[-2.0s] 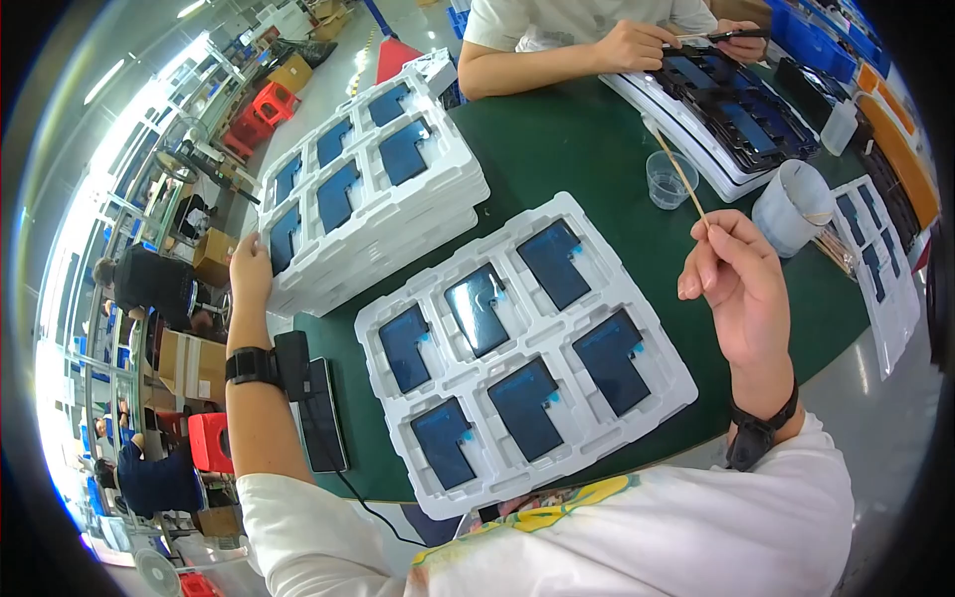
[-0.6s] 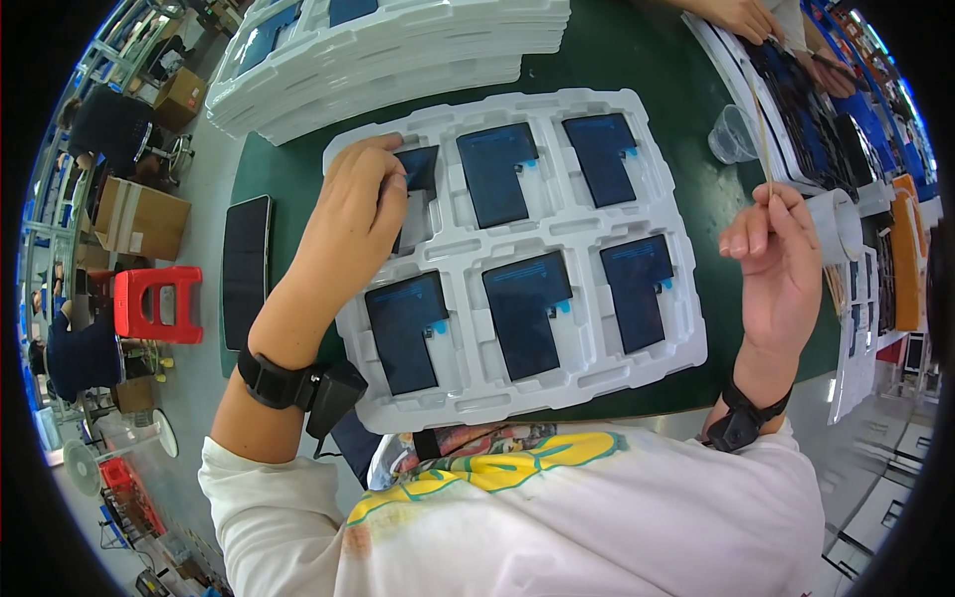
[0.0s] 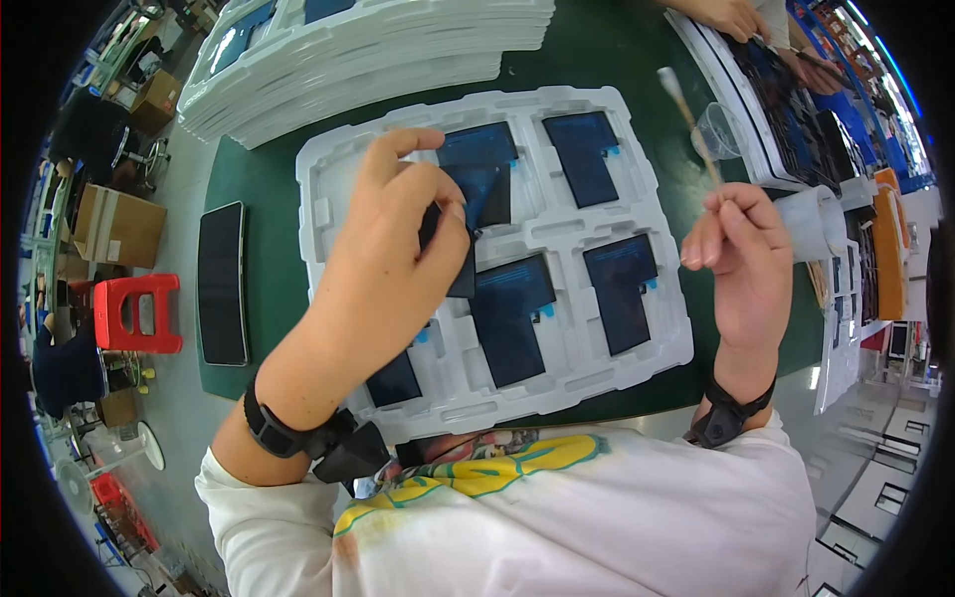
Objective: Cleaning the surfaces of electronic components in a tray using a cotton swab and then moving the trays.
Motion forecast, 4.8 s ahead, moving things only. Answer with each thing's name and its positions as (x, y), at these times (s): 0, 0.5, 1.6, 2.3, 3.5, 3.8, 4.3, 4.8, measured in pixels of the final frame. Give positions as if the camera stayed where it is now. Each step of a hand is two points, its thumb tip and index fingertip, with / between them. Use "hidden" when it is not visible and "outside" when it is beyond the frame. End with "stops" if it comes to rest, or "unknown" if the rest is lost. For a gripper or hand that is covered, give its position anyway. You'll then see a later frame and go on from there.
wooden cotton swab: (697, 137) (594, 224) (581, 234) (584, 249) (641, 173) (598, 213) (588, 248) (619, 199)
flat black component with blue film: (460, 224) (482, 245) (495, 259) (499, 258) (488, 253) stops
left hand: (449, 215)/(451, 207) (460, 232)/(464, 231) (459, 245)/(472, 242) (458, 238)/(470, 235) (444, 233)/(455, 231) (453, 232)/(462, 231) (450, 228)/(458, 231) (443, 218)/(466, 212)
right hand: (736, 205)/(710, 197) (664, 247)/(652, 239) (649, 244)/(638, 242) (653, 251)/(639, 250) (713, 204)/(695, 198) (670, 230)/(656, 227) (674, 248)/(659, 245) (690, 221)/(674, 216)

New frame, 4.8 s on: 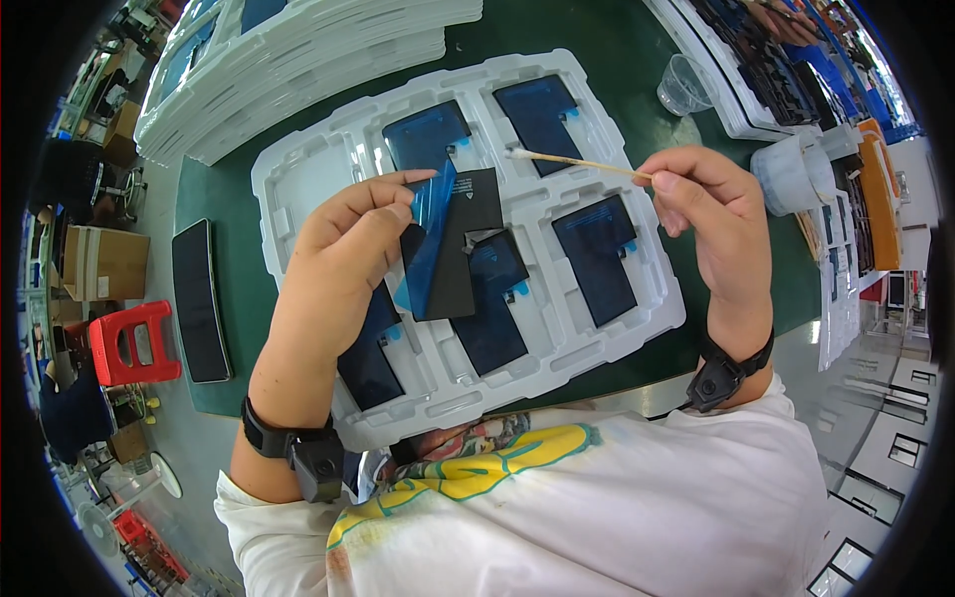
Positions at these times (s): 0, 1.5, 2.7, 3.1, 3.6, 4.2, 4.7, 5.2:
wooden cotton swab: (582, 163) (708, 99) (704, 92) (714, 103) (735, 111) (719, 113) (720, 124) (759, 133)
flat black component with blue film: (446, 243) (322, 195) (299, 195) stops
flat black component with blue film: (424, 140) (424, 140) (440, 191) (430, 169) (430, 163) (435, 151) (419, 160) (418, 162)
left hand: (397, 206)/(423, 197) (338, 253)/(334, 211) (455, 138)/(435, 96) (435, 143)/(419, 144) (420, 146)/(412, 141) (434, 140)/(427, 136) (417, 143)/(411, 147) (417, 138)/(411, 143)
right hand: (663, 178)/(645, 175) (736, 99)/(735, 101) (742, 98)/(739, 97) (751, 116)/(749, 115) (776, 137)/(773, 140) (762, 147)/(760, 141) (746, 159)/(745, 156) (777, 159)/(775, 150)

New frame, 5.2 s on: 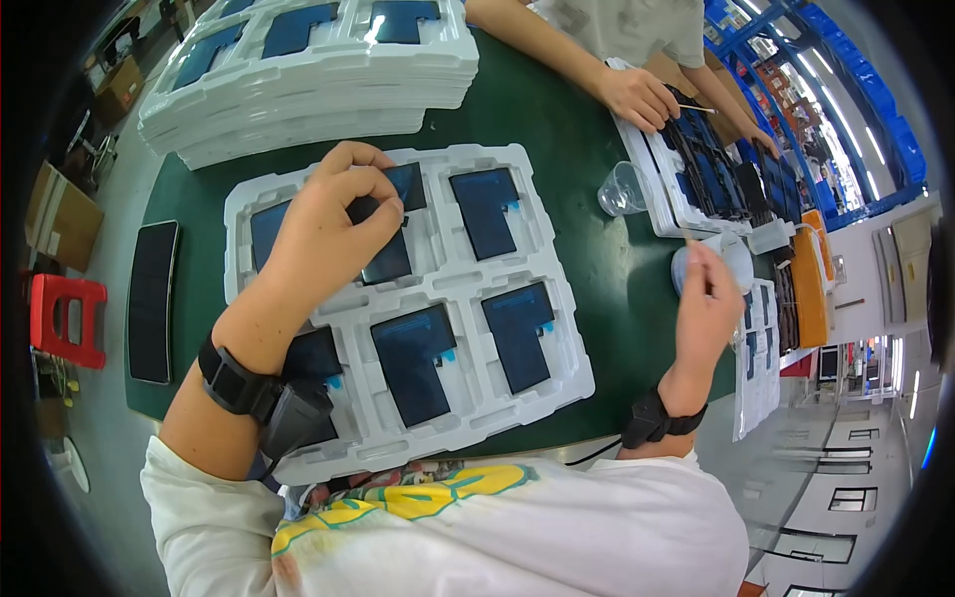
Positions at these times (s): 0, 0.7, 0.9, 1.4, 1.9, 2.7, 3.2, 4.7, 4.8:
wooden cotton swab: (685, 231) (698, 238) (709, 243) (709, 236) (701, 249) (534, 256) stops
flat black component with blue film: (385, 224) (384, 223) (388, 225) (399, 221) (412, 246) (419, 290) (419, 292) (423, 284) (423, 282)
left hand: (389, 203)/(383, 206) (387, 208)/(382, 209) (389, 205)/(383, 210) (391, 198)/(388, 205) (407, 225)/(405, 231) (421, 276)/(420, 281) (424, 279)/(418, 284) (429, 274)/(422, 275) (428, 272)/(421, 273)
right hand: (698, 254)/(698, 245) (696, 253)/(695, 244) (718, 255)/(719, 244) (706, 251)/(700, 243) (717, 262)/(707, 251) (609, 262)/(591, 255) (593, 267)/(577, 262) stops

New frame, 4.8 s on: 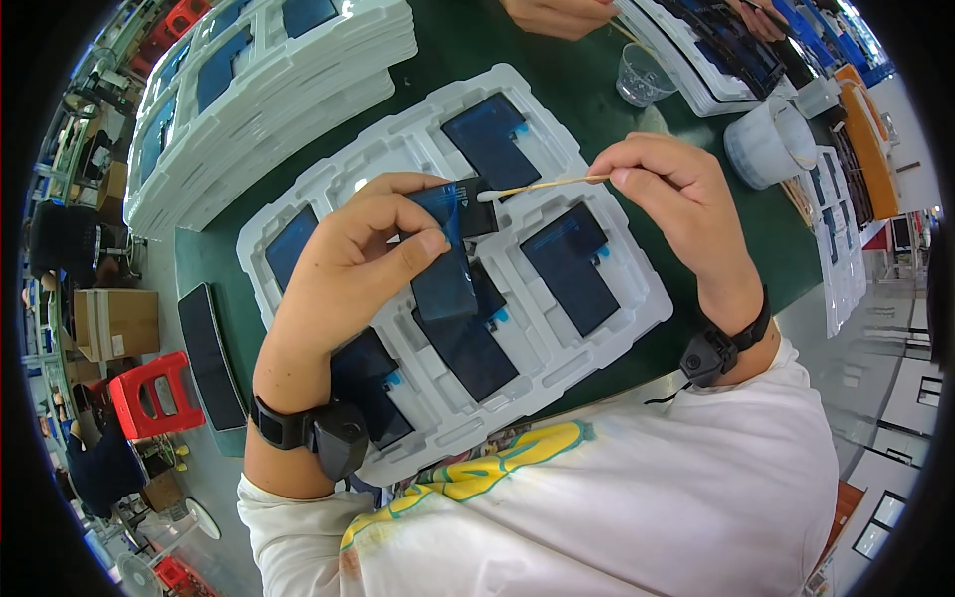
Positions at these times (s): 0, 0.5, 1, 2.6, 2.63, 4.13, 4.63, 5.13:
wooden cotton swab: (549, 185) (546, 193) (558, 189) (547, 160) (547, 160) (621, 64) (642, 55) (625, 65)
flat black component with blue film: (445, 251) (439, 247) (432, 242) (423, 237) (423, 233) (378, 188) stops
flat black component with blue film: (489, 143) (489, 143) (489, 143) (489, 143) (489, 143) (497, 175) (488, 140) (456, 158)
left hand: (439, 241)/(435, 244) (427, 234)/(429, 233) (420, 225)/(423, 229) (417, 218)/(421, 226) (414, 215)/(417, 223) (502, 129)/(483, 117) (486, 123)/(479, 121) (449, 131)/(442, 132)
right hand: (622, 174)/(604, 175) (620, 181)/(602, 181) (638, 173)/(612, 177) (628, 161)/(602, 153) (628, 161)/(602, 153) (695, 120)/(666, 104) (711, 119)/(683, 98) (706, 122)/(677, 106)

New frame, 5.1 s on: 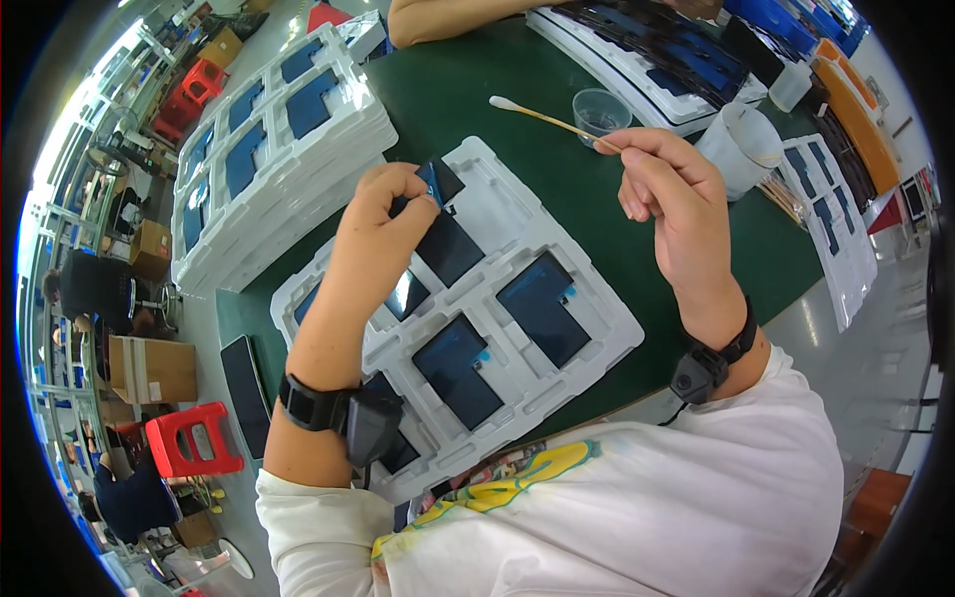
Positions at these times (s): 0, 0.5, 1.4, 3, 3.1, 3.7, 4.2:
wooden cotton swab: (555, 122) (517, 240) (531, 265) (529, 240) (528, 241) (532, 262) (531, 264)
flat black component with blue film: (439, 225) (430, 309) (440, 318) (446, 322) stops
left hand: (429, 204)/(425, 205) (427, 300)/(424, 300) (443, 310)/(438, 311) (444, 313)/(442, 316) stops
right hand: (637, 155)/(609, 147) (589, 214)/(569, 217) (588, 232)/(572, 236) (596, 214)/(577, 220) (594, 214)/(575, 219) (592, 231)/(578, 238) (592, 228)/(576, 235)

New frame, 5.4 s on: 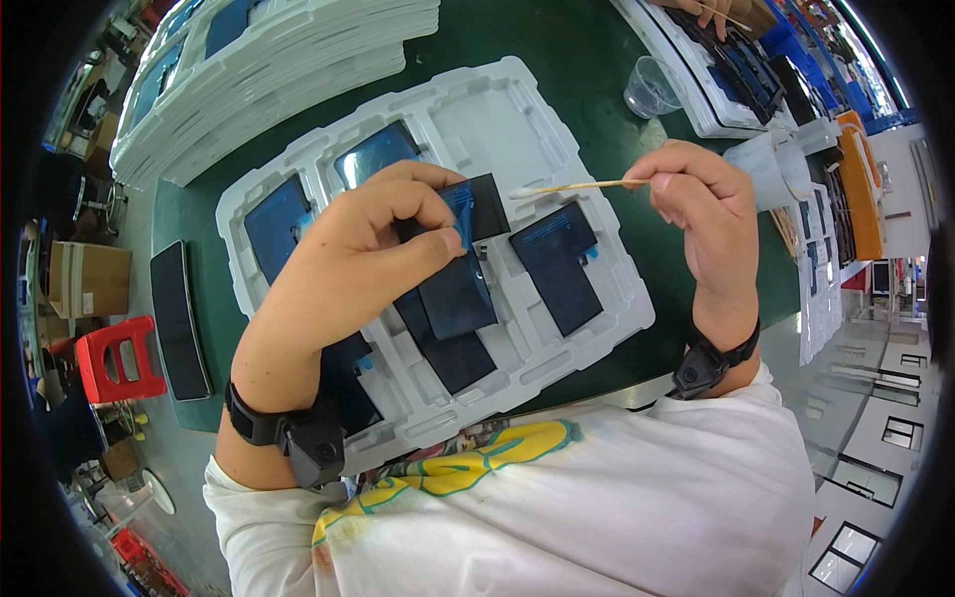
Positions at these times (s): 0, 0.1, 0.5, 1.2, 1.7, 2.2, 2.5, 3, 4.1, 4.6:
wooden cotton swab: (577, 185) (575, 180) (562, 178) (591, 149) (604, 125) (602, 123) (600, 107) (602, 106) (572, 97) (527, 150)
flat black component with blue film: (455, 257) (454, 257) (454, 258) (455, 250) (494, 130) (510, 137) (515, 132) (506, 145) (483, 160) (483, 160)
flat black component with blue film: (348, 382) (348, 382) (348, 382) (348, 382) (348, 382) (348, 382) (348, 382) (348, 382) (341, 362) (336, 383)
left hand: (447, 241)/(439, 244) (445, 241)/(438, 244) (448, 243)/(444, 247) (445, 229)/(446, 228) (497, 140)/(482, 110) (470, 176)/(501, 144) (519, 167)/(503, 122) (487, 165)/(506, 138) (348, 345)/(341, 337) (341, 363)/(338, 362)
right hand: (665, 183)/(640, 182) (661, 182)/(637, 180) (648, 182)/(627, 178) (679, 169)/(653, 158) (689, 156)/(664, 142) (682, 161)/(653, 143) (683, 145)/(656, 130) (687, 150)/(658, 132) (667, 141)/(637, 119) (652, 194)/(606, 168)

